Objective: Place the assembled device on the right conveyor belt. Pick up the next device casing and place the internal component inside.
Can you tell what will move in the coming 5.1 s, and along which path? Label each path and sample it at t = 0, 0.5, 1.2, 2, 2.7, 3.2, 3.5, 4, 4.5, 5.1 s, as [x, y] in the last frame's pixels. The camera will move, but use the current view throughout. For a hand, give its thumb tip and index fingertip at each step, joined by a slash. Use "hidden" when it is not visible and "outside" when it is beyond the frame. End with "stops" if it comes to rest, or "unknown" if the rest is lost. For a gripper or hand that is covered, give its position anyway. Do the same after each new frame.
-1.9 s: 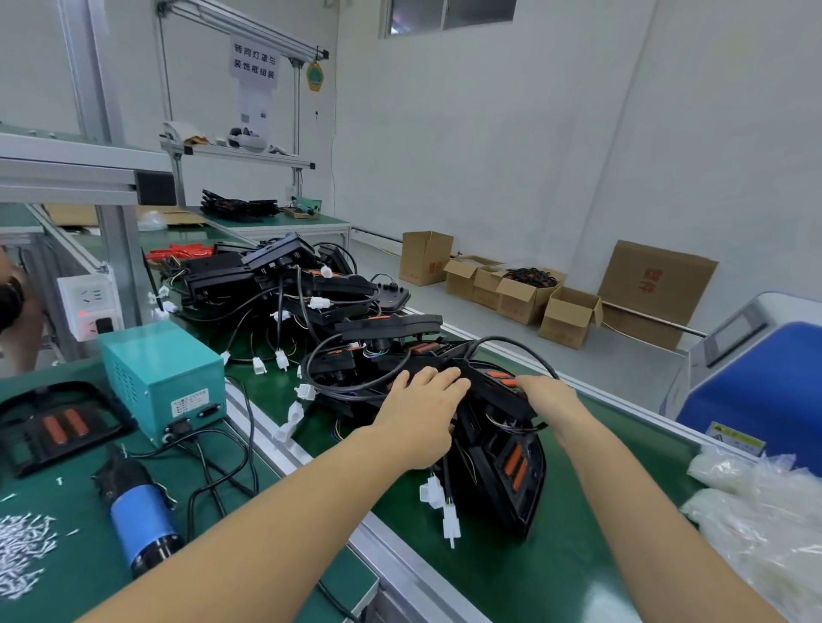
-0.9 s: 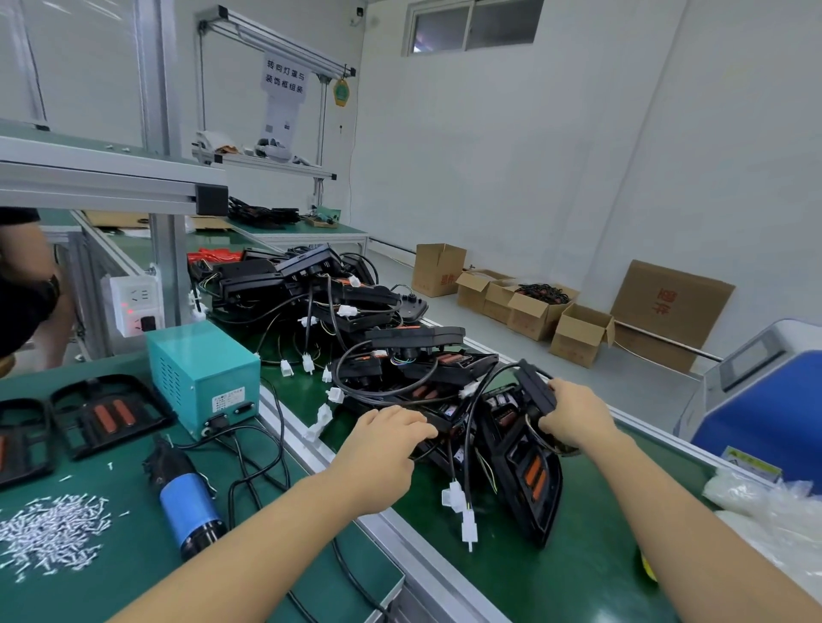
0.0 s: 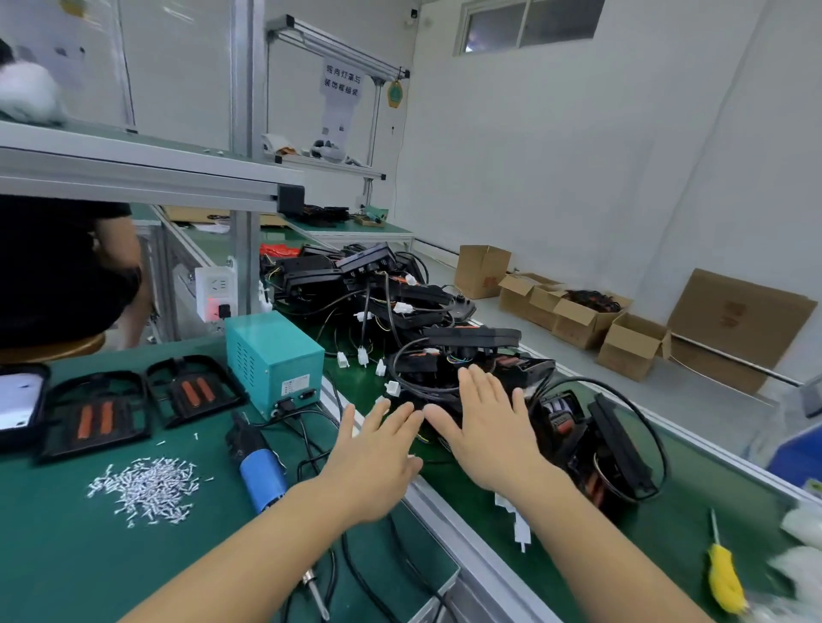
black lamp casing with white LED board and cable: [13, 405] [13, 405] [13, 405] outside outside outside outside outside outside outside
black insert with two orange strips: [95, 415] [95, 415] [95, 415] [95, 415] [95, 415] [95, 415] [95, 415] [89, 409] outside outside
left hand: [417, 448]/[418, 400] [237, 464]/[235, 407] outside outside outside outside outside outside outside outside
right hand: [428, 402]/[462, 361] [223, 445]/[261, 393] outside outside outside outside [9, 449]/[38, 398] [1, 466]/[117, 406] outside outside

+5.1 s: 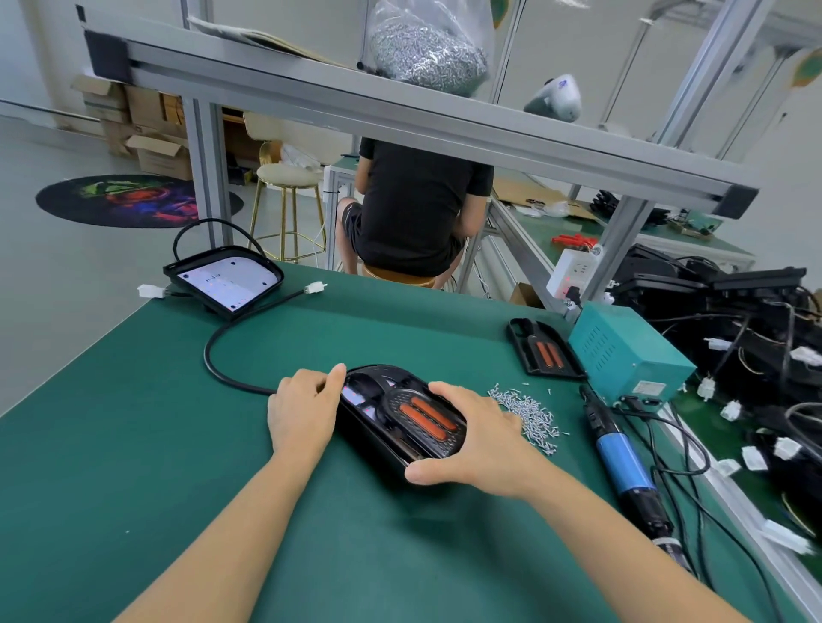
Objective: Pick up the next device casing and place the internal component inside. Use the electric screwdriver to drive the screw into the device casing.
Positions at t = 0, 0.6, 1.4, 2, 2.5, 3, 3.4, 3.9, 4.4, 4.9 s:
black insert with two orange strips: [408, 414] [408, 426] [428, 417] stops
blue and black electric screwdriver: [623, 462] [623, 462] [621, 459] [619, 457] [680, 428] [707, 337] [644, 301] [616, 301] stops
left hand: [336, 363]/[315, 402] [333, 391]/[338, 375] [563, 420]/[567, 417] [559, 417]/[563, 423] [556, 370]/[564, 364] [444, 366]/[450, 366] [428, 378]/[436, 375] stops
right hand: [405, 477]/[421, 380] [398, 486]/[430, 384] [592, 460]/[626, 461] [589, 452]/[623, 457] [633, 436]/[633, 426] [668, 298]/[688, 283] [612, 261]/[643, 247] [584, 263]/[615, 245] [577, 271]/[610, 250] [575, 267]/[606, 243]

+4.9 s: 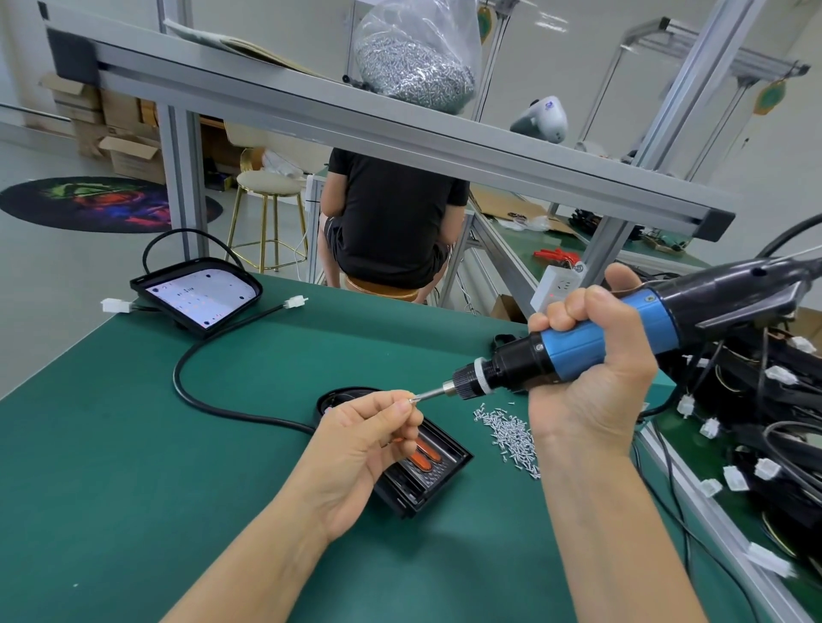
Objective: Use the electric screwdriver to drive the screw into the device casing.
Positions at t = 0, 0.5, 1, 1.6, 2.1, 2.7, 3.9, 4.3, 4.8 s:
black insert with two orange strips: [416, 453] [416, 453] [416, 453] [416, 453] [399, 445] [395, 440] [399, 439] [397, 448] [451, 458]
blue and black electric screwdriver: [609, 335] [604, 338] [577, 349] [545, 344] [497, 339] [485, 342] [446, 334] [545, 339] [717, 410]
small silver screw: [412, 399] [411, 401] [393, 382] [402, 385] [380, 401] [377, 406] hidden hidden hidden
left hand: [412, 409]/[423, 409] [409, 409]/[419, 408] [388, 389]/[399, 383] [336, 365]/[318, 371] [377, 402]/[330, 380] [373, 398]/[359, 405] [378, 393]/[356, 406] [363, 403]/[335, 408] [469, 388]/[471, 377]
right hand: [569, 295]/[601, 271] [563, 301]/[596, 273] [552, 308]/[585, 283] [513, 315]/[548, 291] [470, 319]/[496, 291] [455, 323]/[479, 294] [412, 329]/[435, 302] [517, 313]/[552, 292] [689, 373]/[737, 361]

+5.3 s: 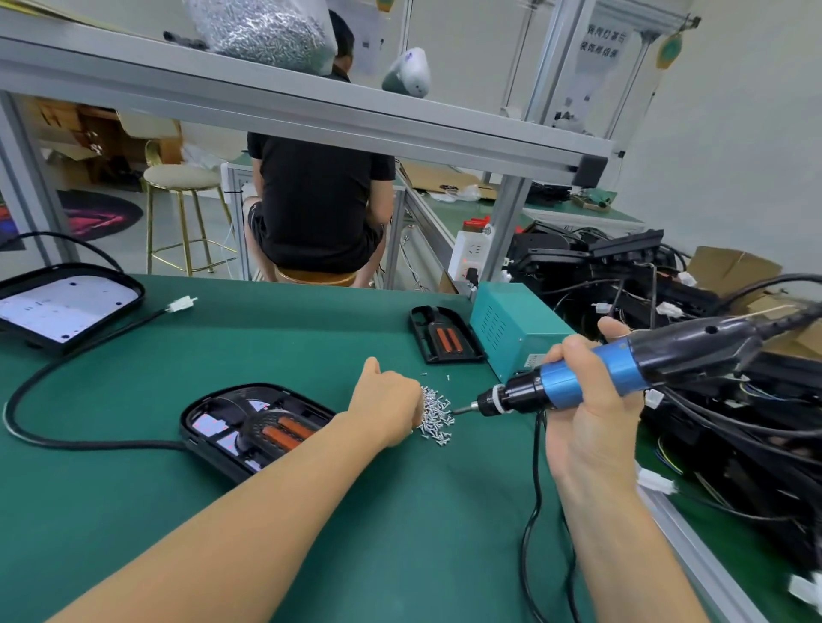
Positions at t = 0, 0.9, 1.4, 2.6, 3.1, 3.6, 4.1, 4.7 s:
blue and black electric screwdriver: [591, 375] [613, 346] [534, 320] [437, 364] [432, 360] [484, 360] [584, 384] [584, 336]
small silver screw: hidden [392, 384] [332, 381] [335, 424] hidden hidden hidden hidden
left hand: [396, 415]/[413, 419] [393, 396]/[394, 379] [327, 390]/[338, 385] [328, 401]/[329, 409] [326, 404]/[327, 413] [341, 389]/[344, 397] [387, 413]/[398, 418] [358, 374]/[361, 382]
right hand: [565, 340]/[602, 320] [580, 306]/[620, 291] [501, 280]/[535, 258] [405, 343]/[439, 320] [396, 341]/[424, 322] [457, 331]/[489, 316] [559, 348]/[591, 344] [559, 292]/[590, 278]

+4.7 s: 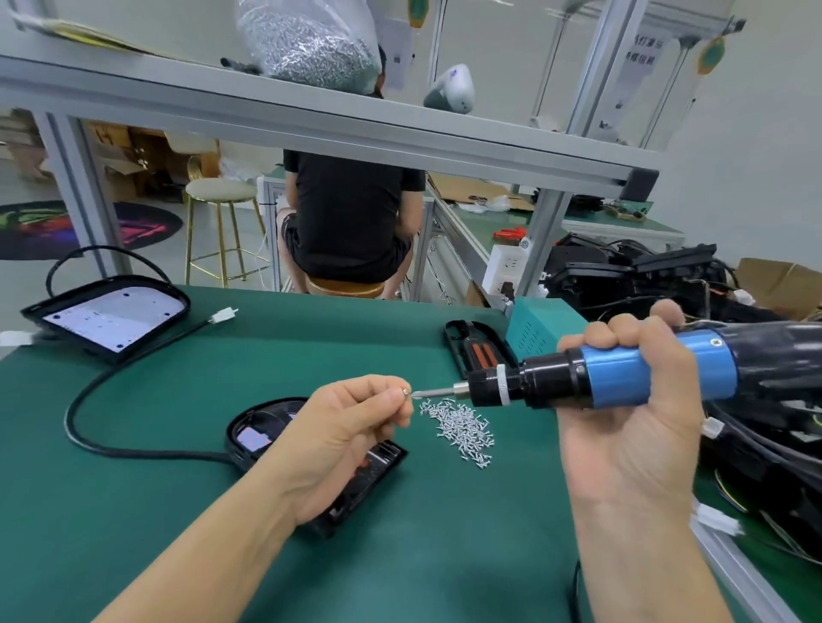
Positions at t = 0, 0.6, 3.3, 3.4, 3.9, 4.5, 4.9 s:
blue and black electric screwdriver: [658, 369] [515, 338] [623, 421] [613, 420] [663, 385] [562, 344] [520, 343]
small silver screw: [408, 394] [310, 399] hidden hidden hidden hidden hidden
small silver screw: hidden hidden hidden hidden [409, 411] [324, 418] [308, 421]
left hand: [406, 397]/[409, 406] [310, 405]/[319, 411] [423, 428]/[438, 438] [420, 426]/[432, 437] [408, 415]/[407, 426] [330, 421]/[330, 430] [302, 423]/[307, 431]
right hand: [630, 321]/[662, 305] [474, 298]/[514, 277] [596, 385]/[625, 380] [580, 381]/[622, 375] [634, 340]/[669, 335] [526, 296]/[563, 274] [477, 301]/[518, 274]

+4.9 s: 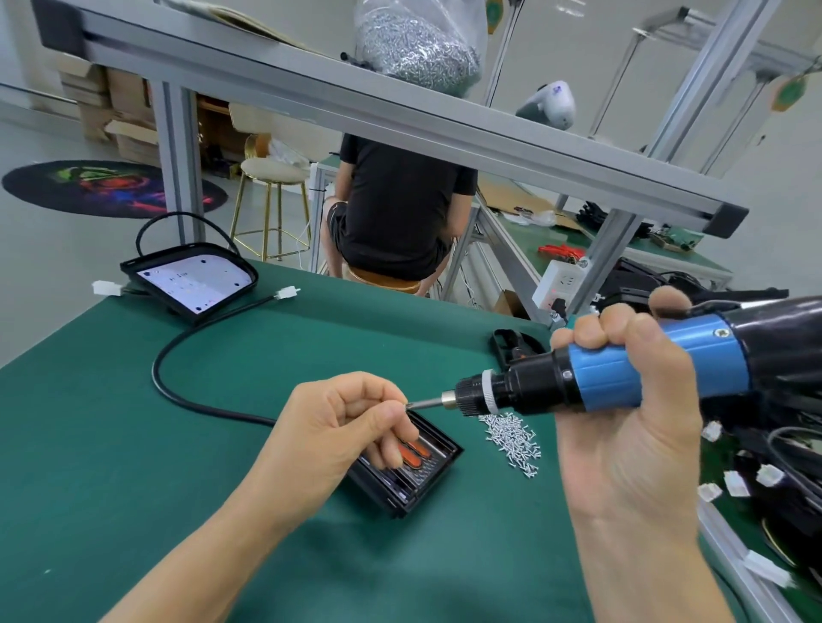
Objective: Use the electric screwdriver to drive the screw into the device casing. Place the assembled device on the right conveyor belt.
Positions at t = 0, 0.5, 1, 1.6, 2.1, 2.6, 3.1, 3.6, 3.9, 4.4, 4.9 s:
black lamp casing with white LED board and cable: [392, 450] [392, 450] [378, 447] [381, 444] [384, 444] [377, 446] [375, 445] [381, 444] stops
black insert with two orange strips: [407, 453] [407, 453] [386, 446] [389, 445] [391, 446] [386, 448] [383, 446] [389, 447] [393, 449] [395, 451] [388, 453]
blue and black electric screwdriver: [658, 364] [640, 383] [561, 428] [550, 438] [521, 445] [496, 451] [476, 453] [637, 411] [667, 485] [623, 505] [618, 511]
small silver screw: [406, 406] [405, 424] [400, 486] [406, 499] hidden hidden hidden hidden hidden hidden hidden
left hand: [399, 406]/[404, 415] [332, 367]/[301, 340] [364, 432]/[345, 417] [369, 433]/[340, 408] [372, 433]/[338, 397] [370, 436]/[335, 401] [365, 437]/[337, 413] [363, 433]/[341, 413] [365, 432]/[344, 410] stops
right hand: [617, 318]/[663, 298] [611, 343]/[646, 321] [528, 395]/[564, 368] [515, 407]/[551, 371] [479, 416]/[518, 374] [459, 428]/[496, 404] [433, 452]/[462, 423] [599, 353]/[635, 359] [611, 445]/[651, 448] [577, 461]/[615, 475] [406, 452]/[419, 434]

